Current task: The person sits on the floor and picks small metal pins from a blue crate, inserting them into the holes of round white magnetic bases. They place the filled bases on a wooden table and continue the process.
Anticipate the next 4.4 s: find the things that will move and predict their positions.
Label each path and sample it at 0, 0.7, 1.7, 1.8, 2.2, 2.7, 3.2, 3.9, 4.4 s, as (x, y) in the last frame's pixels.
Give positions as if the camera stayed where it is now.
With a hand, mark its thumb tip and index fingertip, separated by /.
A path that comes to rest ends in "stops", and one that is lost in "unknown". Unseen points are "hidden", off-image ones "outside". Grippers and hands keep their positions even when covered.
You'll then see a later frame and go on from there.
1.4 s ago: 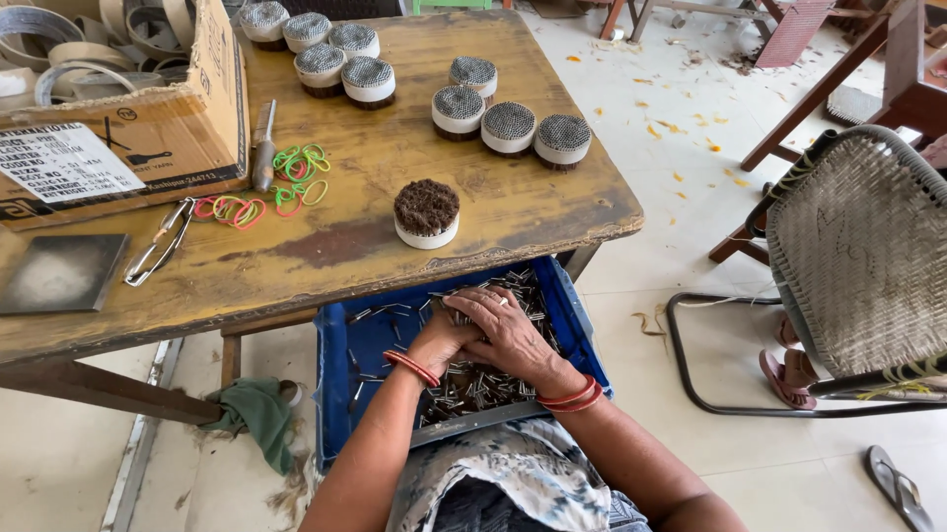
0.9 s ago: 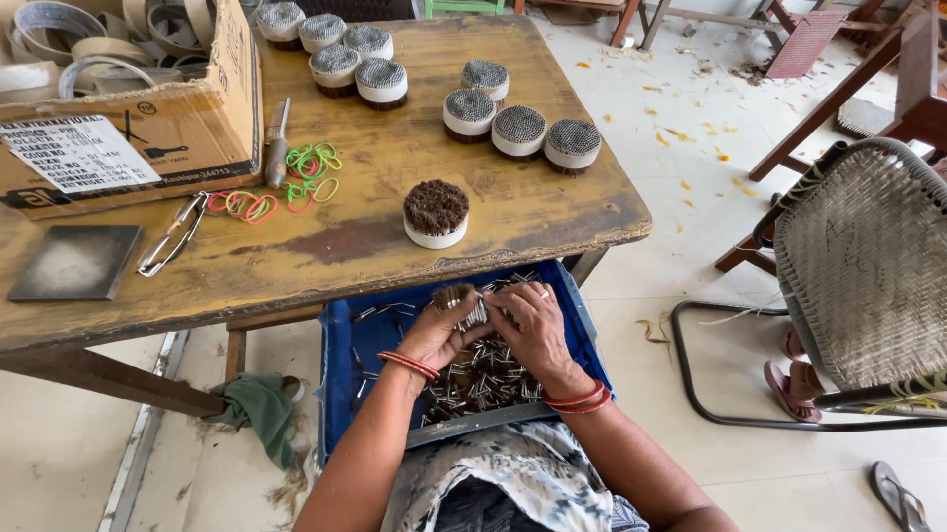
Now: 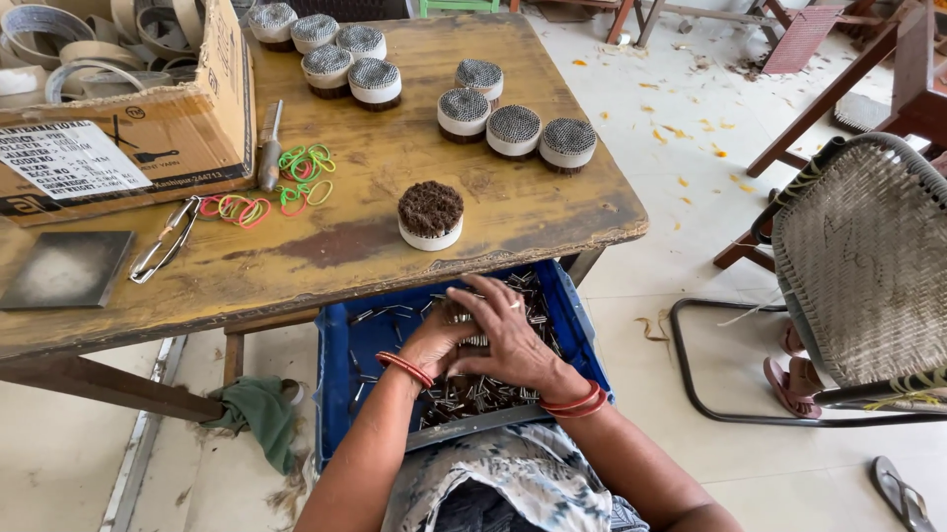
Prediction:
bunch of metal pins with brown bristles: (465, 321) (473, 315) (500, 322) (501, 321) (493, 333) (487, 321) (491, 301) (466, 305) (466, 319)
left hand: (484, 323)/(482, 296) (479, 333)/(464, 291) (498, 322)/(492, 322) (495, 319)/(491, 322) (477, 301)/(486, 288) (495, 340)/(477, 271) (490, 316)/(486, 298) (477, 316)/(482, 308) (488, 328)/(490, 314)
right hand: (455, 352)/(461, 286) (467, 343)/(476, 294) (505, 282)/(506, 296) (506, 282)/(509, 299) (496, 297)/(498, 306) (478, 343)/(478, 310) (493, 313)/(494, 303) (485, 321)/(479, 306) (463, 356)/(471, 299)

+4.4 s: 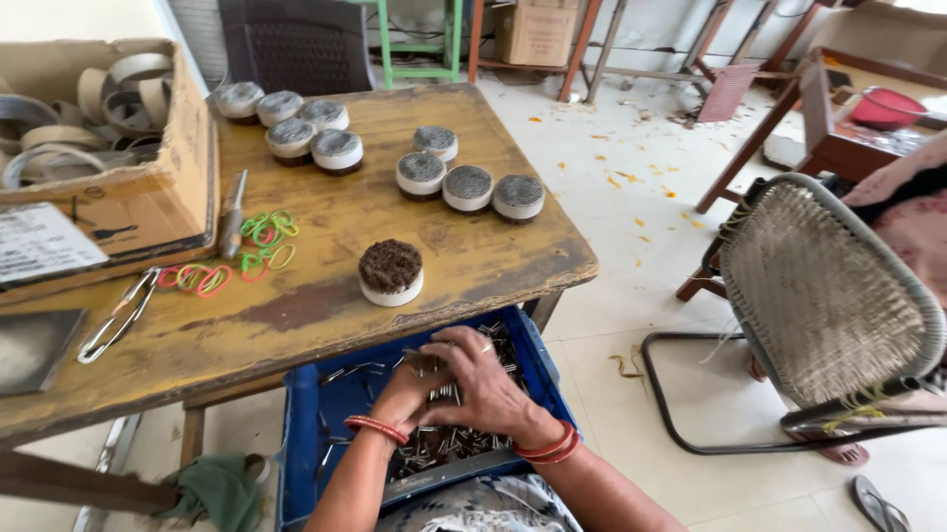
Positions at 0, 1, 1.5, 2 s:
bunch of metal pins with brown bristles: (431, 366) (454, 363) (466, 293) (448, 256)
small bunch of metal pins with brown bristles: hidden hidden (489, 342) (455, 367)
left hand: (455, 374)/(456, 359) (468, 389)/(441, 319) (453, 304)/(458, 292) (426, 276)/(373, 208)
right hand: (428, 404)/(433, 346) (450, 386)/(450, 353) (471, 348)/(470, 342) (442, 374)/(439, 368)

